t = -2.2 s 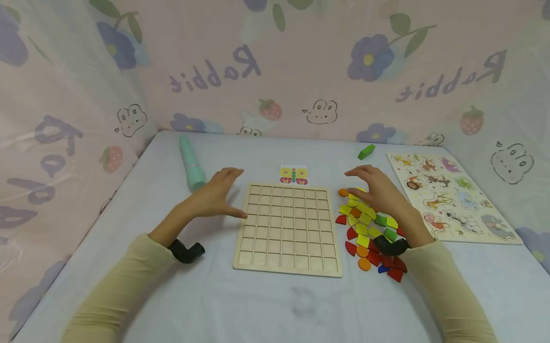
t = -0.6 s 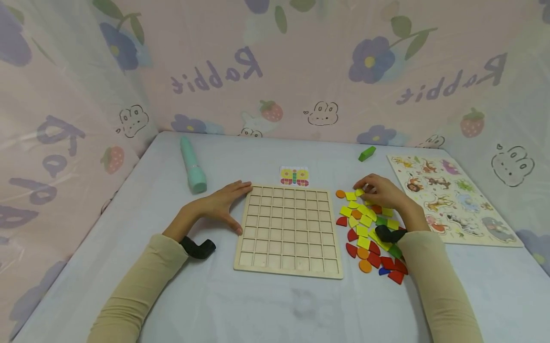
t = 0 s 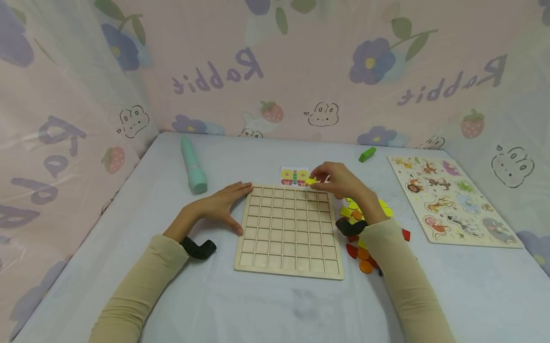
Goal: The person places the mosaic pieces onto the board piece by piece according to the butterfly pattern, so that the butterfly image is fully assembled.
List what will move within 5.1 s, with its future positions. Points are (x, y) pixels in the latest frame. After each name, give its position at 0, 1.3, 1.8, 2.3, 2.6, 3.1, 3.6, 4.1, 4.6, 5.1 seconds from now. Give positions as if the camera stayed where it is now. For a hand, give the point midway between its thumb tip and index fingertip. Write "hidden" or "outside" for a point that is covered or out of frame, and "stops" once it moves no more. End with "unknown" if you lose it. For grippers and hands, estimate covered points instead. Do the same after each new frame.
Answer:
yellow quarter-circle tile: (311, 181) (255, 201) stops
yellow square tile: (352, 198) (352, 198) (352, 198) (352, 198) (350, 197) (349, 195) (327, 190) (274, 200) (267, 199) (267, 201)
right hand: (314, 185) (256, 201) (279, 195) (337, 190) (347, 192) (353, 197) (329, 193) (275, 201) (269, 201) (268, 202)

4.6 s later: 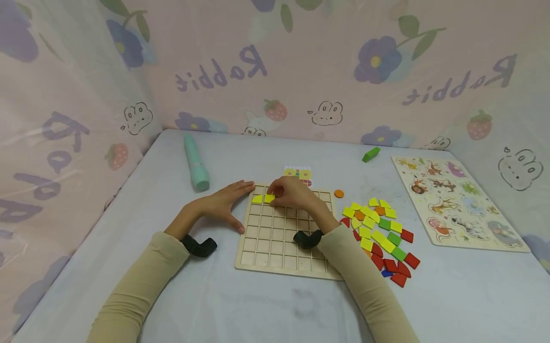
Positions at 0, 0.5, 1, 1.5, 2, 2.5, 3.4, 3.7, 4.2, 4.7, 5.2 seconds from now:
yellow quarter-circle tile: (374, 202) (374, 202) (374, 202) (371, 200) (368, 199) (350, 191) (280, 198) stops
right hand: (271, 199) (269, 201) (318, 198) (371, 199) (370, 200) (352, 194) (280, 202) (281, 202) (286, 198) (335, 192) (341, 196)

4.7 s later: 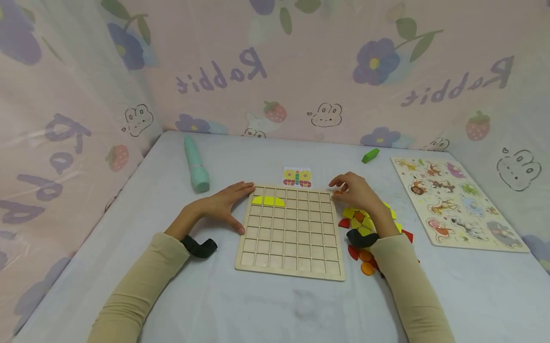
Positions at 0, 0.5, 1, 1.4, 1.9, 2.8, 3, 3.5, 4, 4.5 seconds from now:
orange round tile: (338, 195) (338, 195) (306, 197) (292, 202) stops
yellow quarter-circle tile: hidden hidden hidden hidden hidden hidden hidden (355, 206) (352, 200) (328, 200)
right hand: (334, 192) (341, 197) (309, 199) (293, 204) (296, 204) (356, 206) (355, 206) (356, 202) (353, 203) (329, 202)

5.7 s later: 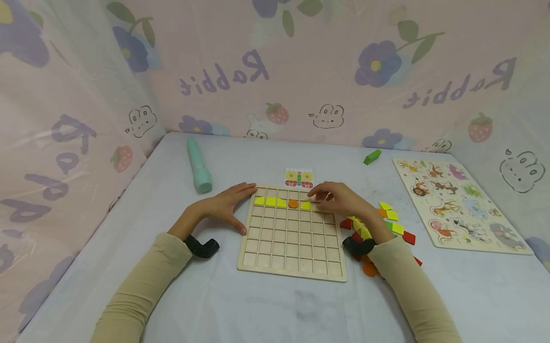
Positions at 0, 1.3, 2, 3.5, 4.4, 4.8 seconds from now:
yellow square tile: hidden (347, 205) (316, 206) stops
yellow quarter-circle tile: (357, 225) (357, 225) hidden (356, 215) (328, 206) (327, 206)
right hand: (316, 203) (350, 208) (318, 206) (358, 220) (331, 209) (330, 209)

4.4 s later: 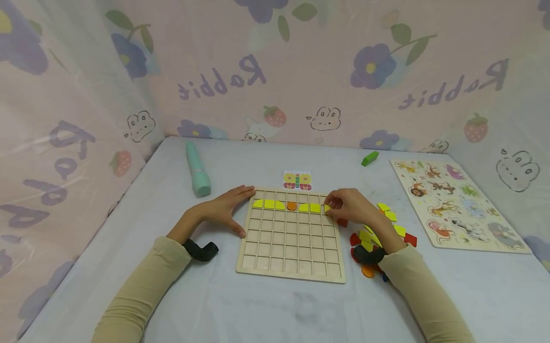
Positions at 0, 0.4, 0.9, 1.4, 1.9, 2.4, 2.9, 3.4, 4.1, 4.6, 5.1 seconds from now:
yellow square tile: hidden hidden hidden (370, 208) (370, 208) (370, 208) (369, 206) (365, 200) (267, 211) (256, 213) (256, 213)
right hand: (329, 211) (328, 210) (335, 206) (384, 207) (382, 207) (380, 206) (373, 209) (370, 202) (271, 209) (259, 210) (262, 210)

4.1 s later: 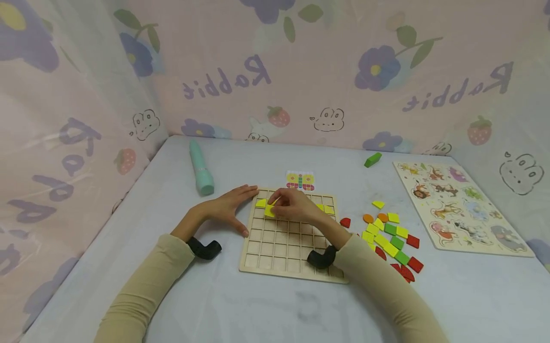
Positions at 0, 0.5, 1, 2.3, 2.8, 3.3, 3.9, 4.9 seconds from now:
yellow square tile: (270, 211) (259, 212) stops
orange round tile: (368, 218) (368, 218) (368, 218) (336, 209) (274, 213) stops
right hand: (274, 208) (262, 210) (265, 210) (337, 210) (274, 214) (269, 215) (338, 215) (370, 227)

